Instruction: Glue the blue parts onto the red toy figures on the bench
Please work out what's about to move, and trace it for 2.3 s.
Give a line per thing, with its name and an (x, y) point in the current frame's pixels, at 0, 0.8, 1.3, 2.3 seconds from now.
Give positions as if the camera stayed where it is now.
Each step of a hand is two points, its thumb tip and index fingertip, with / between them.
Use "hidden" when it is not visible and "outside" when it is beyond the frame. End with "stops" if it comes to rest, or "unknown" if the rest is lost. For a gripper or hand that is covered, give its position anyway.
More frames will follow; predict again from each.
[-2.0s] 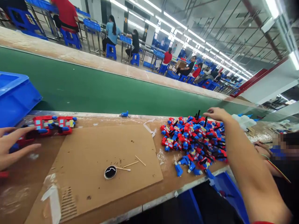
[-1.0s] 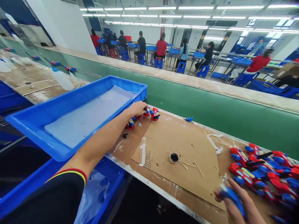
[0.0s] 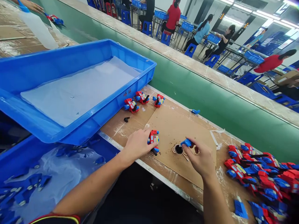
red toy robot figure: (153, 140) (162, 162) (165, 163) (162, 164)
blue toy leg part: (187, 143) (186, 159) (189, 162) (186, 161)
left hand: (157, 142)/(154, 131) (168, 163)/(167, 147) (171, 166)/(167, 148) (165, 165)/(169, 146)
right hand: (184, 145)/(184, 139) (185, 159)/(183, 149) (185, 166)/(192, 153) (187, 165)/(189, 153)

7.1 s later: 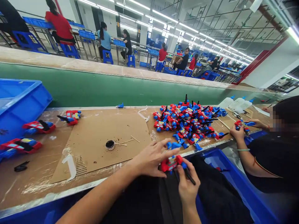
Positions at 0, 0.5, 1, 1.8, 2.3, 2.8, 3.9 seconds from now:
red toy robot figure: (171, 163) (175, 143) (164, 137) stops
red toy robot figure: (71, 117) (71, 117) (71, 117) (71, 117) (71, 117) (69, 117) (65, 177)
blue toy leg part: (174, 146) (152, 158) (134, 172) (107, 183) (108, 123) (107, 126) (107, 126)
blue toy leg part: hidden hidden hidden (184, 143) (160, 130) (140, 120) (105, 142)
left hand: (165, 174)/(174, 149) (151, 156)/(155, 152) (133, 170)/(138, 163) (99, 176)/(108, 163) (104, 125)/(101, 123) (80, 112)/(74, 111) (54, 174)/(62, 165)
right hand: (180, 168)/(181, 161) (179, 145)/(181, 146) (184, 147)/(189, 141) (177, 141)/(180, 141) (126, 127)/(126, 124) (137, 124)/(139, 118) (105, 143)/(102, 136)

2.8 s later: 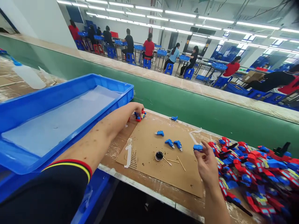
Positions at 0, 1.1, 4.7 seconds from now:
red toy robot figure: (140, 114) (128, 165) hidden
blue toy leg part: (198, 147) (160, 153) hidden
left hand: (147, 114)/(144, 111) (125, 160)/(129, 153) unknown
right hand: (194, 150)/(196, 143) (160, 154)/(159, 145) (204, 195)/(200, 188)

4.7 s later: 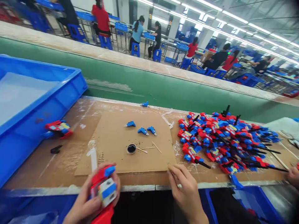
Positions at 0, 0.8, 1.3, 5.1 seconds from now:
blue toy leg part: (152, 130) (133, 147) (137, 138) hidden
right hand: (176, 169)/(172, 165) (132, 152)/(128, 147) (129, 142)/(137, 135) (150, 138)/(147, 131)

